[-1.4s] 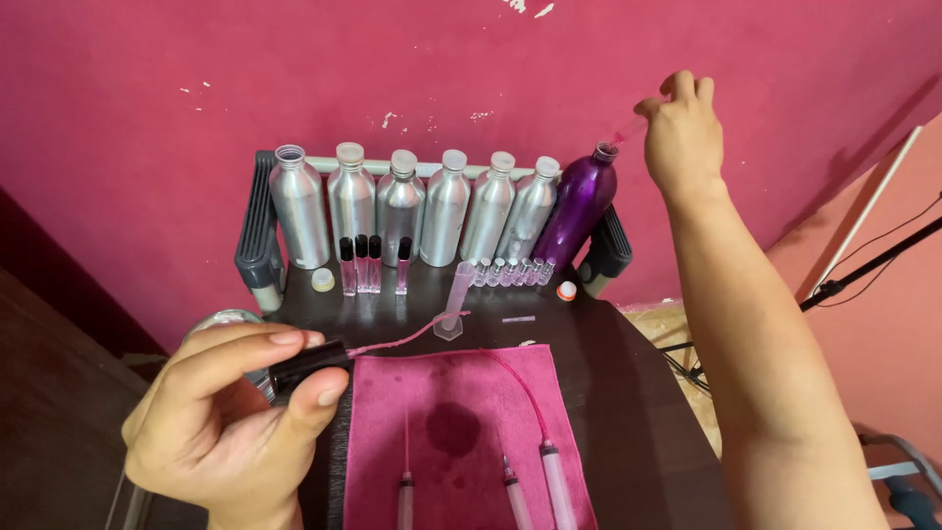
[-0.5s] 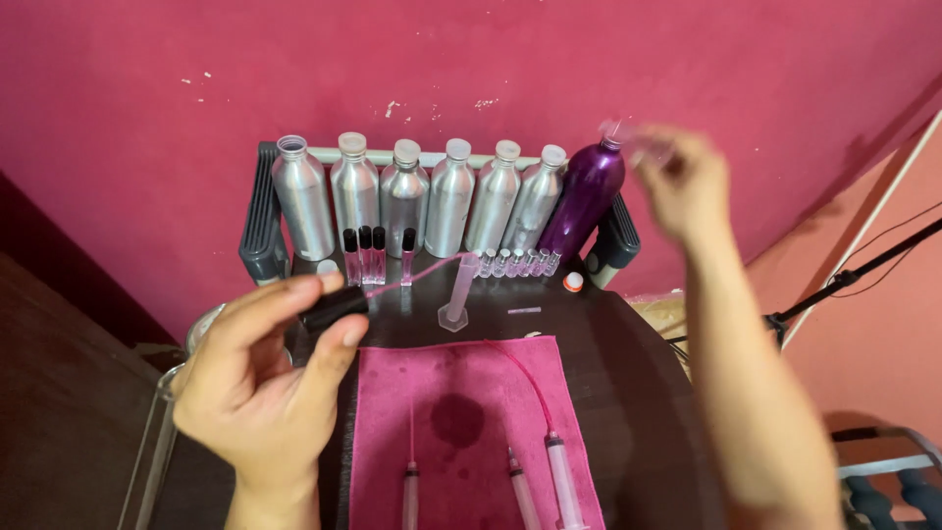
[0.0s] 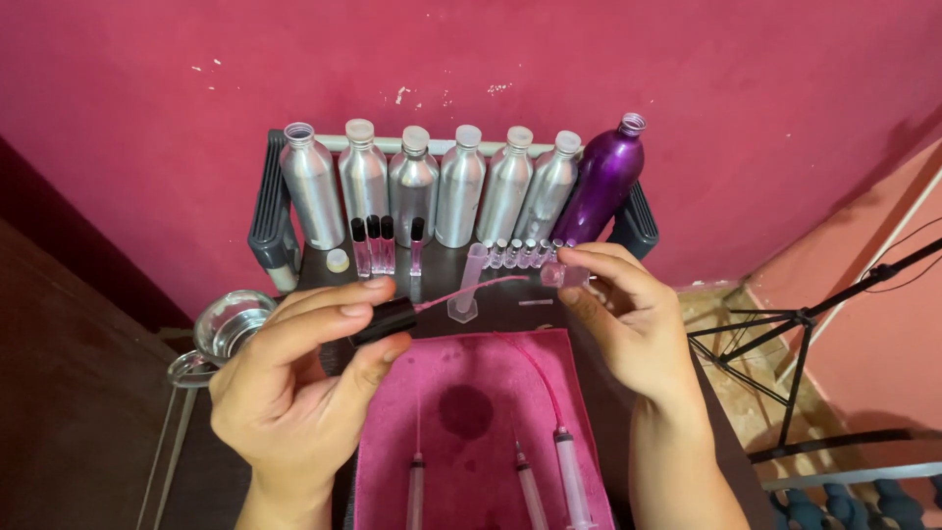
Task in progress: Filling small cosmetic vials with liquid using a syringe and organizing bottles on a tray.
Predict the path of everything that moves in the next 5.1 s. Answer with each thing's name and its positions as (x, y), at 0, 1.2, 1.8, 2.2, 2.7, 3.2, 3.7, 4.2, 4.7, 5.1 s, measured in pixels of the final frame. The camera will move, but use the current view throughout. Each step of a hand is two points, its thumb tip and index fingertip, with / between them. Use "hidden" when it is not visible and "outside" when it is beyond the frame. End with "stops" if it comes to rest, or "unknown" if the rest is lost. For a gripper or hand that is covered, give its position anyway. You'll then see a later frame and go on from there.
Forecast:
small clear glass vial: (568, 275) (504, 352) (514, 363) (425, 278) (412, 271) (411, 267) (414, 264) stops
black spray cap with dip tube: (384, 319) (453, 326) (471, 348) (424, 247) (412, 243) (410, 239) (410, 232) stops
left hand: (401, 340)/(357, 318) (477, 345)/(475, 289) (485, 373)/(495, 297) (427, 271)/(433, 233) (412, 263)/(424, 211) (407, 261)/(425, 205) (408, 258)/(420, 205) (411, 253)/(423, 206) (384, 250)/(415, 199) (384, 243)/(412, 200)
right hand: (565, 292)/(564, 258) (481, 374)/(464, 346) (490, 382)/(478, 347) (626, 381)/(623, 295) (663, 376)/(662, 295) (657, 376)/(652, 295) (647, 378)/(641, 297) (634, 391)/(619, 308) (636, 393)/(625, 309) (643, 392)/(628, 308)

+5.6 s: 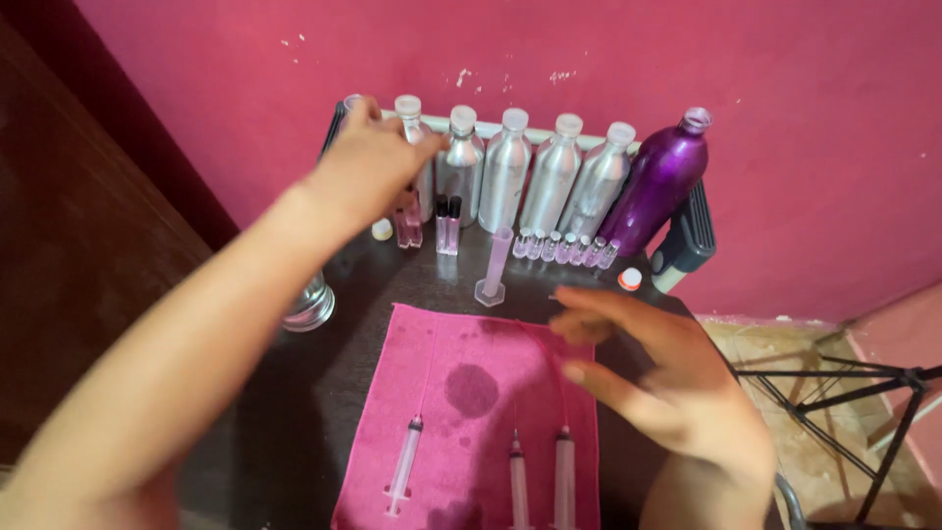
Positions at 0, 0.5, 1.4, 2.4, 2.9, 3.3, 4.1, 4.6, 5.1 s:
small clear glass vial: (411, 209) (476, 339) (454, 295) (473, 276) (491, 277) (527, 258) (759, 106) (730, 103) (728, 92)
black spray cap with dip tube: hidden (431, 295) (406, 267) (437, 263) (386, 243) (365, 237) (356, 246) (338, 241) (334, 235)
left hand: (393, 199)/(435, 147) (465, 345)/(471, 281) (457, 270)/(405, 274) (459, 292)/(467, 251) (419, 252)/(422, 246) (389, 240)/(400, 226) (391, 257)/(398, 237) (373, 252)/(380, 232) (370, 246)/(379, 226)
right hand: (568, 370)/(562, 295) (508, 362)/(478, 343) (474, 339)/(487, 311) (502, 307)/(496, 264) (517, 302)/(506, 271) (551, 287)/(543, 254) (805, 132)/(792, 102) (789, 107)/(764, 86) (775, 86)/(754, 75)

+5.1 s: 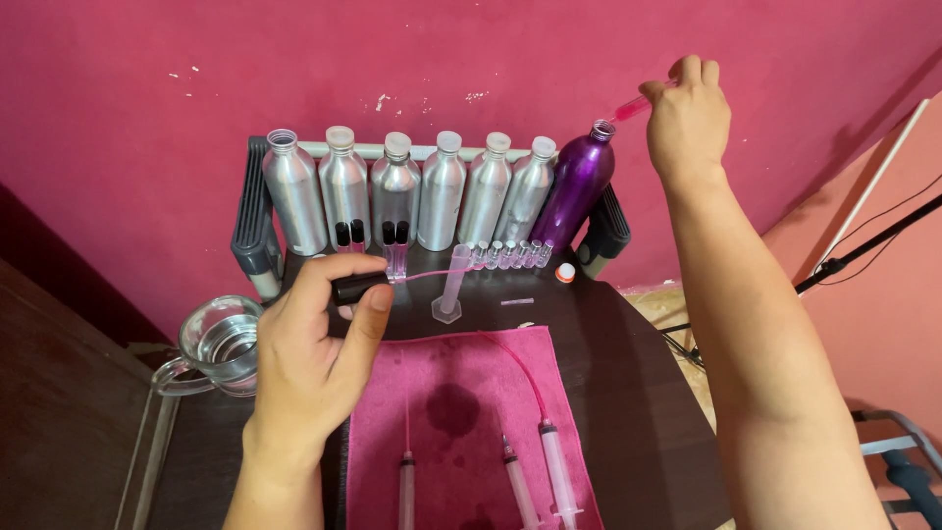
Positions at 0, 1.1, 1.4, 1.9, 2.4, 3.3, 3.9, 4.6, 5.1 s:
small clear glass vial: (633, 106) (632, 105) (628, 155) (540, 273) (537, 273) (539, 275) (509, 300) (492, 327) (381, 272)
black spray cap with dip tube: (359, 287) (370, 279) (387, 273) (411, 275) (432, 283) (426, 283) (473, 292) (454, 317) (382, 241)
left hand: (381, 290)/(378, 268) (384, 288)/(381, 263) (394, 287)/(370, 251) (406, 294)/(402, 262) (423, 302)/(428, 271) (417, 301)/(419, 268) (462, 317)/(472, 258) (472, 342)/(470, 293) (384, 265)/(378, 233)
right hand: (659, 98)/(641, 89) (667, 104)/(646, 84) (633, 173)/(634, 148) (551, 288)/(537, 259) (549, 288)/(534, 258) (551, 289)/(535, 259) (509, 323)/(492, 291) (491, 346)/(469, 316) (578, 358)/(567, 281)

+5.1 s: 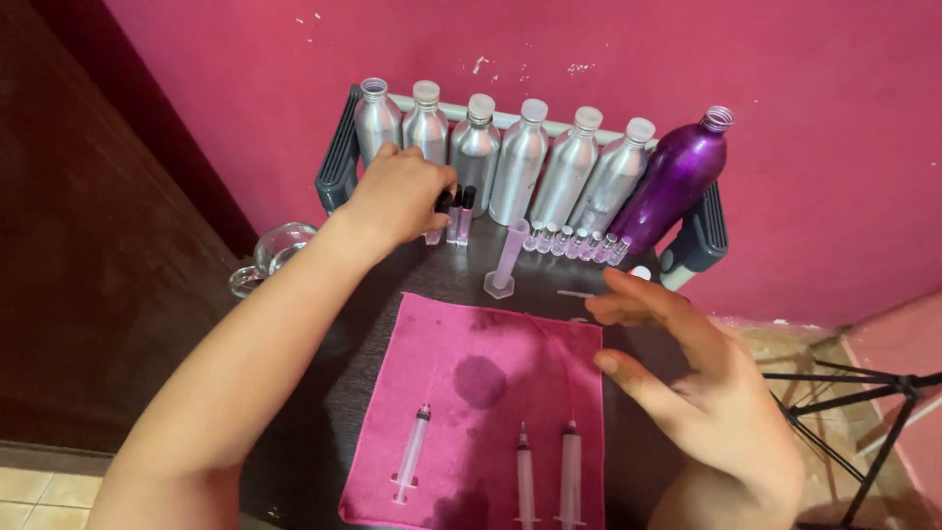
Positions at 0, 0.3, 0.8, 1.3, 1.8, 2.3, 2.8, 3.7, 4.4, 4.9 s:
small clear glass vial: (425, 214) (425, 214) (425, 214) (425, 214) (425, 214) (430, 221) (430, 201) (566, 340) (518, 304) (571, 256)
black spray cap with dip tube: hidden hidden hidden hidden hidden hidden hidden (496, 307) (464, 285) (421, 212)
left hand: (444, 227)/(445, 195) (438, 227)/(441, 206) (431, 219)/(438, 193) (435, 216)/(434, 182) (438, 216)/(436, 183) (406, 184)/(418, 174) (407, 164)/(418, 145) (509, 344)/(473, 304) (468, 297)/(469, 294) (423, 219)/(435, 210)
right hand: (604, 361)/(612, 275) (627, 366)/(639, 279) (623, 373)/(625, 292) (615, 373)/(612, 294) (612, 381)/(604, 298) (610, 386)/(605, 301) (612, 381)/(601, 301) (552, 368)/(536, 328) (535, 349)/(525, 318) (588, 295)/(581, 262)

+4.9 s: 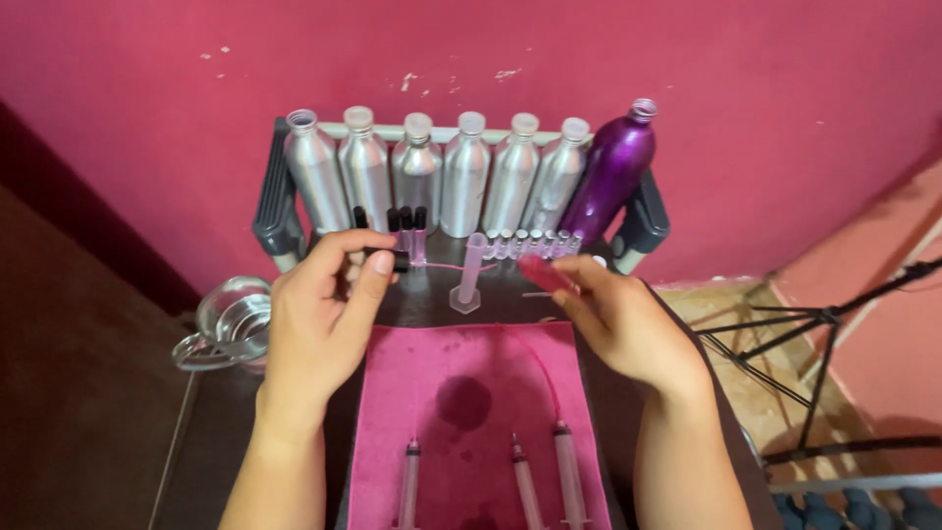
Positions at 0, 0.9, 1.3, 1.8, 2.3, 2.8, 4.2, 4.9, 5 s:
small clear glass vial: (545, 274) (691, 101) (685, 95) (683, 93) (678, 90) (678, 87) (557, 259) (512, 284) (502, 289)
black spray cap with dip tube: (387, 261) (325, 256) (327, 254) (328, 253) (323, 252) (321, 252) (367, 275) (411, 279) (438, 288)
left hand: (384, 258)/(394, 245) (324, 259)/(322, 238) (326, 258)/(323, 238) (326, 259)/(323, 237) (321, 256)/(320, 236) (318, 257)/(317, 236) (360, 294)/(328, 262) (408, 300)/(388, 265) (442, 307)/(427, 274)
right hand: (558, 298)/(545, 266) (724, 107)/(716, 89) (719, 98)/(708, 78) (734, 103)/(709, 71) (733, 101)/(706, 66) (734, 99)/(706, 62) (570, 273)/(564, 239) (530, 297)/(522, 263) (516, 302)/(507, 267)

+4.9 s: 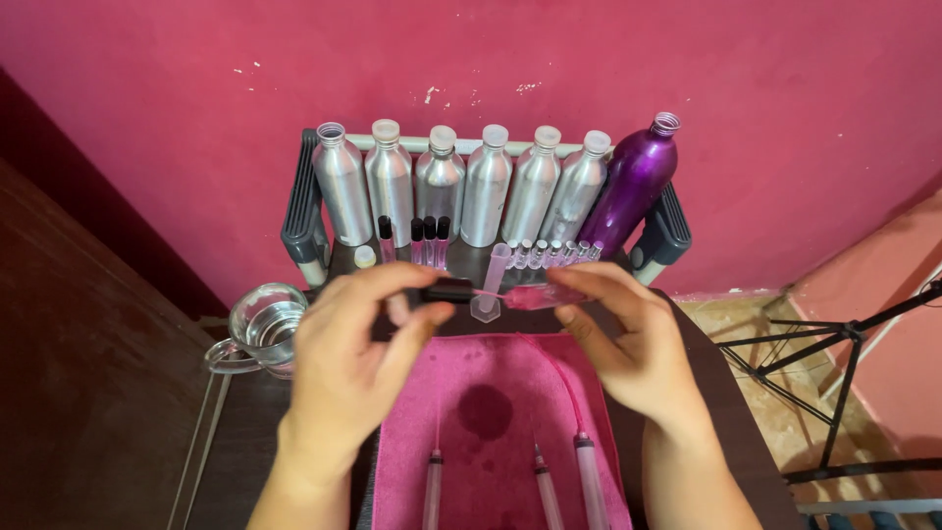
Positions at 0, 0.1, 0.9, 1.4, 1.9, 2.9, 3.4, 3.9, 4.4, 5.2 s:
small clear glass vial: (542, 296) (532, 301) (507, 324) (517, 331) (506, 318) (399, 261) (403, 259) (402, 261) (401, 260) hidden
black spray cap with dip tube: (447, 290) (474, 299) (462, 303) (479, 305) (467, 273) (393, 232) (398, 228) (397, 228) (396, 229) hidden
small glass vial with black cap: (387, 240) (387, 240) (387, 240) (387, 240) (387, 240) (387, 240) (387, 240) (387, 240) (402, 269) (565, 439)
left hand: (444, 311)/(426, 277) (478, 318)/(464, 285) (476, 322)/(457, 283) (495, 342)/(493, 263) (493, 312)/(488, 270) (394, 255)/(394, 226) (404, 249)/(397, 220) (400, 250)/(396, 220) (374, 247)/(364, 221) (524, 331)/(465, 324)
right hand: (561, 309)/(552, 275) (547, 314)/(538, 279) (514, 345)/(505, 310) (530, 352)/(515, 315) (531, 359)/(535, 279) (664, 351)/(662, 284) (649, 354)/(639, 294) (639, 368)/(620, 305) (640, 376)/(620, 308) (529, 377)/(516, 339)

